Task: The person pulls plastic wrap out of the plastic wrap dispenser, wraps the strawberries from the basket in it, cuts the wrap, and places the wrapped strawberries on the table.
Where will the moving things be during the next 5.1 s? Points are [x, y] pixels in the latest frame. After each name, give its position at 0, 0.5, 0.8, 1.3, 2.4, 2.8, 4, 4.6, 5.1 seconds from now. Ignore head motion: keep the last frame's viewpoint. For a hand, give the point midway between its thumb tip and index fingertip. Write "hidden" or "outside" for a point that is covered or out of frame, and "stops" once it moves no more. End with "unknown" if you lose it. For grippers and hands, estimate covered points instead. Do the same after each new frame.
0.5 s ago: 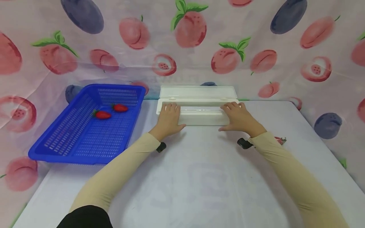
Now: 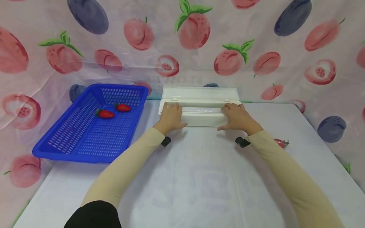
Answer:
sheet of clear plastic wrap: hidden hidden [199, 110] [198, 109] [199, 108] [202, 106] [204, 97] [205, 93] [205, 93]
left hand: [184, 117] [184, 113] [181, 110] [178, 105] [178, 99] [179, 97] [176, 85] [175, 75] [175, 76]
right hand: [221, 121] [219, 114] [219, 111] [219, 107] [222, 105] [230, 101] [239, 83] [244, 74] [249, 75]

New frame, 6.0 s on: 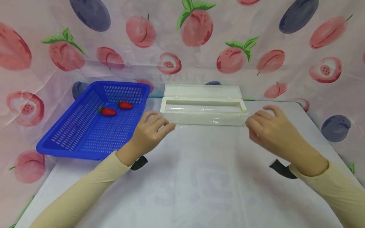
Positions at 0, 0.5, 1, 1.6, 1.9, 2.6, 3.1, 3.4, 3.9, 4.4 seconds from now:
red strawberry: [108, 112] [108, 112] [108, 112] [108, 112] [108, 112] [108, 112] [110, 112] [108, 111] [110, 94] [152, 104]
sheet of clear plastic wrap: [208, 120] [202, 141] stops
left hand: [174, 124] [172, 156] [177, 153] [178, 155] [156, 125] [110, 108] [110, 112] [107, 112] [111, 97] [152, 105]
right hand: [251, 124] [235, 161] [229, 156] [225, 139] [234, 113] stops

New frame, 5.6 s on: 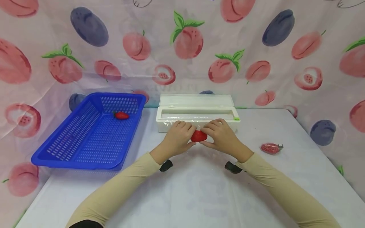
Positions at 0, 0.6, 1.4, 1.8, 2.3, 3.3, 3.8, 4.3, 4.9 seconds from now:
red strawberry: [198, 136] [197, 151] [196, 152] [197, 149] [197, 149] [197, 149] [197, 149] [197, 142] [198, 141]
sheet of clear plastic wrap: [198, 146] [198, 146] [198, 146] [198, 146] [196, 141] [195, 134] [194, 133] [198, 132] [199, 129]
left hand: [195, 136] [194, 153] [192, 155] [179, 156] [173, 161] [171, 148] [171, 143] [191, 140] [195, 143]
right hand: [201, 136] [202, 153] [204, 155] [214, 156] [219, 164] [218, 147] [214, 146] [214, 145] [205, 143]

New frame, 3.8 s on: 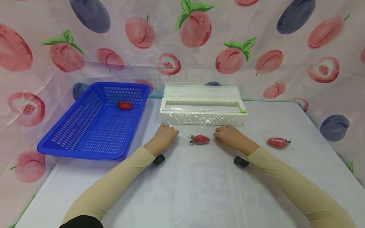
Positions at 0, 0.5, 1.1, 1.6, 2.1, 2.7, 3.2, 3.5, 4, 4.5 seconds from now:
red strawberry: [201, 140] [201, 139] [202, 137] [202, 135] [204, 134] [204, 138] [202, 133] [203, 129] [202, 123] [203, 123]
sheet of clear plastic wrap: [198, 130] [202, 128] [203, 126] [203, 125] [203, 126] [203, 126] [203, 125] [203, 123] [202, 120] [203, 120]
left hand: [175, 136] [195, 134] [199, 137] [199, 134] [192, 131] [200, 135] [200, 132] [199, 128] [198, 124] [197, 122]
right hand: [218, 140] [219, 140] [209, 138] [207, 137] [209, 135] [207, 138] [206, 133] [206, 129] [204, 123] [209, 123]

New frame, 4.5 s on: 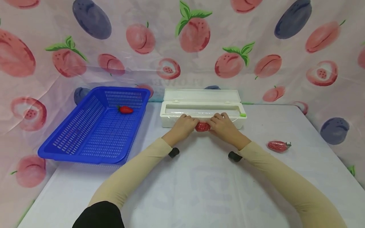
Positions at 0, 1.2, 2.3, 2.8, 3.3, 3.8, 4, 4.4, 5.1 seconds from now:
green slide cutter of the dispenser: [243, 115] [243, 115] [243, 115] [243, 116] [243, 116] [238, 115] [232, 115] [213, 114] hidden
left hand: [196, 125] [196, 134] [227, 115] [241, 116] [243, 113] [241, 114] [234, 114] [215, 114] [209, 115]
right hand: [209, 126] [212, 132] [234, 116] [236, 117] [235, 117] stops

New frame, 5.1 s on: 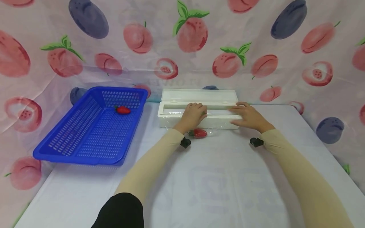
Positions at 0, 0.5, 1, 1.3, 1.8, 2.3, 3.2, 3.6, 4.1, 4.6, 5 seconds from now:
red strawberry: [199, 134] [199, 134] [199, 134] [199, 134] [199, 134] [203, 132] [200, 149] [199, 156] [200, 154] [199, 153] [200, 150]
sheet of clear plastic wrap: [200, 130] [200, 130] [200, 130] [200, 130] [200, 130] [203, 129] [201, 141] [200, 147] stops
left hand: [207, 115] [191, 113] [176, 113] [165, 113] [186, 119] [198, 132] [197, 149] [193, 154] [195, 152] [194, 153] [196, 150]
right hand: [230, 117] [231, 117] [231, 117] [231, 117] [232, 112] [208, 133] [208, 148] [208, 156] [208, 155] [203, 153] [204, 150]

